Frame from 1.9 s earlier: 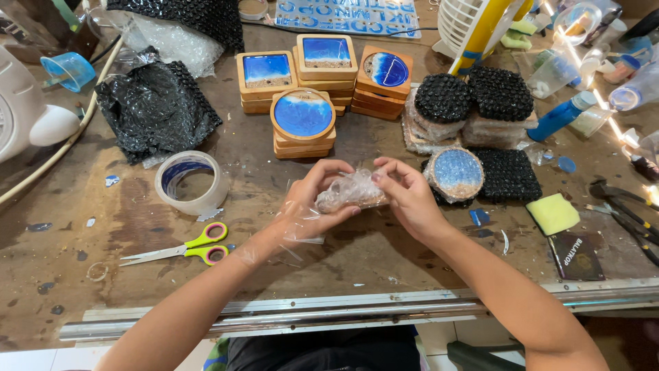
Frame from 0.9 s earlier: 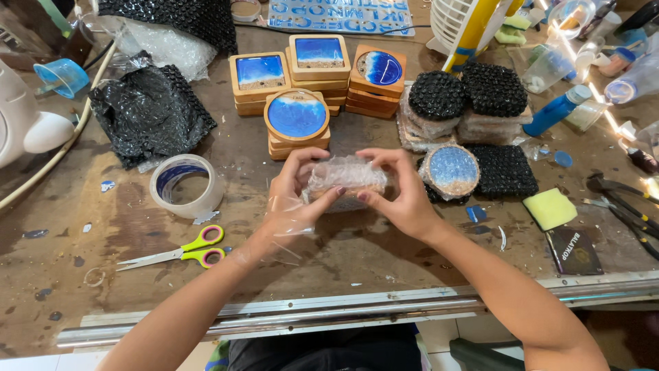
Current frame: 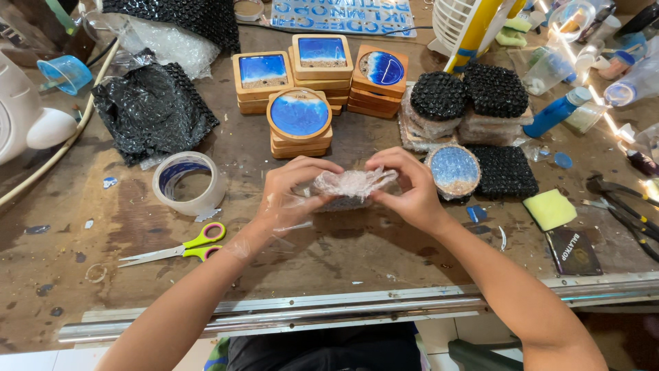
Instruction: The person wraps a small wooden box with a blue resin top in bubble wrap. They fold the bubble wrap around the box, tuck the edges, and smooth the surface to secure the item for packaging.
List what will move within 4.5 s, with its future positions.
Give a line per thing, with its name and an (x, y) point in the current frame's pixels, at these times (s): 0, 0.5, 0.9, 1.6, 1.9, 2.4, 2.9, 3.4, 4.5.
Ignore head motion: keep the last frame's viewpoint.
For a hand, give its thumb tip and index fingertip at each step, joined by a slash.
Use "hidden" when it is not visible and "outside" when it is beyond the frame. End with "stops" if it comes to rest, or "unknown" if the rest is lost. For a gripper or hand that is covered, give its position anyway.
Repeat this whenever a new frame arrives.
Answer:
left hand: (340, 193)/(337, 183) (343, 190)/(340, 179) (343, 190)/(340, 178) (337, 192)/(343, 184) (343, 199)/(346, 188) (343, 208)/(352, 192) (337, 204)/(332, 202) (334, 210)/(346, 173) (336, 190)/(342, 167)
right hand: (363, 195)/(366, 164) (361, 191)/(372, 169) (364, 189)/(384, 179) (366, 202)/(372, 200) (368, 200)/(372, 202) (368, 201)/(374, 202) (369, 203)/(374, 202) (367, 208)/(370, 210) (366, 189)/(379, 169)

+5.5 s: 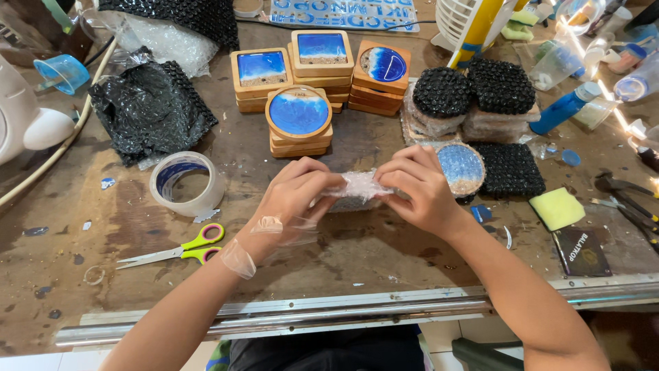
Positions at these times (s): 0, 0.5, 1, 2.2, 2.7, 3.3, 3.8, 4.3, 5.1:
wooden box in clear bubble wrap: (356, 190) (356, 189) (355, 190) (349, 192) (350, 195) (348, 166) (342, 186) stops
left hand: (335, 190)/(343, 184) (340, 197)/(343, 194) (338, 194)/(340, 193) (335, 177)/(327, 160) (330, 189)/(325, 168) (339, 185)/(335, 166) (326, 214)/(330, 201) (324, 212)/(326, 195) (370, 266)/(343, 220)
right hand: (370, 188)/(382, 188) (370, 191)/(375, 192) (373, 195)/(375, 191) (370, 178)/(381, 182) (369, 181)/(381, 187) (373, 173)/(378, 176) (354, 217)/(361, 213) (360, 216)/(360, 207) (355, 213)/(356, 204)

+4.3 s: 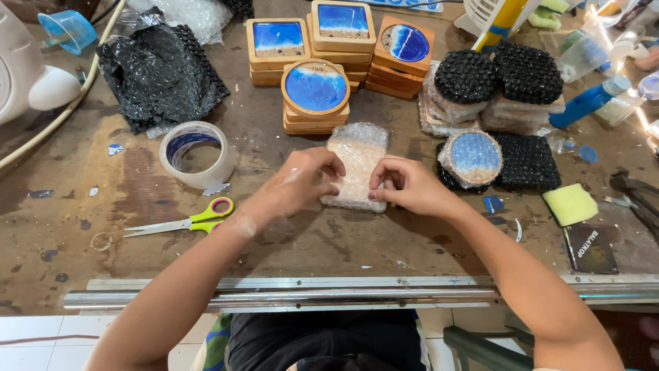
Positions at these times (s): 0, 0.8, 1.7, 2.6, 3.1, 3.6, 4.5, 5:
left hand: (336, 192)/(340, 175) (381, 248)/(355, 201) (365, 247)/(358, 212) (367, 247)/(360, 200) (364, 252)/(356, 202) (353, 247)/(352, 189) (344, 228)/(345, 193) (339, 233)/(351, 199)
right hand: (372, 198)/(373, 189) (368, 195)/(369, 185) (336, 278)/(342, 270) (363, 187)/(362, 184) (361, 191)/(357, 190) (361, 192)/(357, 191) (386, 201)/(368, 204) (323, 317)/(336, 301)

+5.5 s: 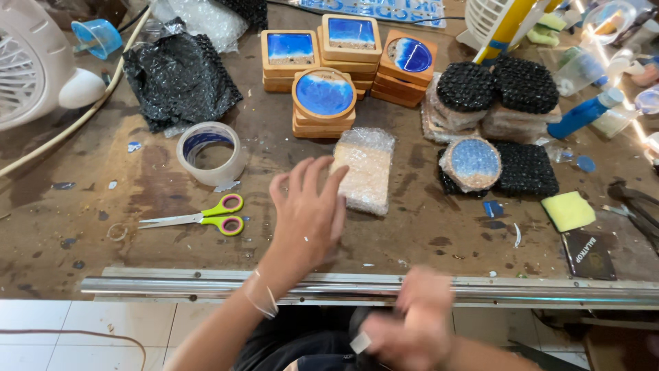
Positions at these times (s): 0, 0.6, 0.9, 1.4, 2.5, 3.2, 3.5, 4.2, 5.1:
wooden box in clear bubble wrap: (364, 170) (369, 165) (383, 147) (380, 152) (388, 147) (384, 147) (382, 147) (383, 150) (382, 158)
left hand: (338, 199)/(344, 170) (348, 148)/(334, 126) (364, 144)/(357, 121) (358, 134)/(355, 126) (365, 151)/(350, 129) (361, 142)/(362, 127) (358, 145)/(361, 125) (362, 147)/(378, 141) (365, 154)/(374, 144)
right hand: (362, 338)/(398, 311) (382, 162)/(431, 118) (393, 155)/(463, 115) (397, 153)/(454, 116) (413, 138)/(468, 125) (406, 143)/(462, 128) (401, 147)/(454, 129) (392, 155)/(443, 135) (402, 155)/(453, 132)

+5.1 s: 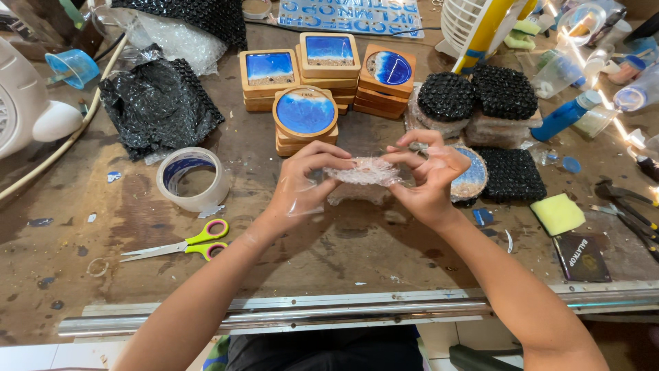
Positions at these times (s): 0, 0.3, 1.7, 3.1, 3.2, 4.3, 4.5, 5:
left hand: (346, 176)/(354, 166) (339, 175)/(354, 168) (343, 171)/(342, 147) (342, 189)/(366, 170) (345, 187)/(363, 169) (358, 171)/(356, 175) stops
right hand: (384, 174)/(431, 151) (375, 186)/(424, 148) (374, 178)/(384, 167) (367, 173)/(394, 145) (372, 170)/(430, 126) (392, 154)/(388, 166) (384, 159)/(387, 166) (366, 164)/(389, 171)

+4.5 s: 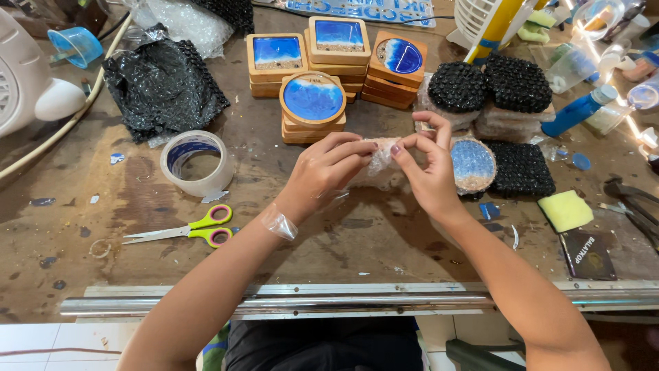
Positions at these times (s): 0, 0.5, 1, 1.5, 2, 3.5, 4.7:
left hand: (367, 158)/(365, 162) (367, 156)/(366, 161) (367, 153)/(375, 150) (369, 155)/(383, 150) (368, 159)/(375, 153) (362, 173)/(366, 137) (369, 185)/(373, 163)
right hand: (395, 147)/(396, 155) (376, 151)/(399, 159) (383, 155)/(409, 165) (379, 158)/(405, 129) (380, 161)/(397, 119) (394, 137)/(397, 126) (344, 197)/(352, 193)

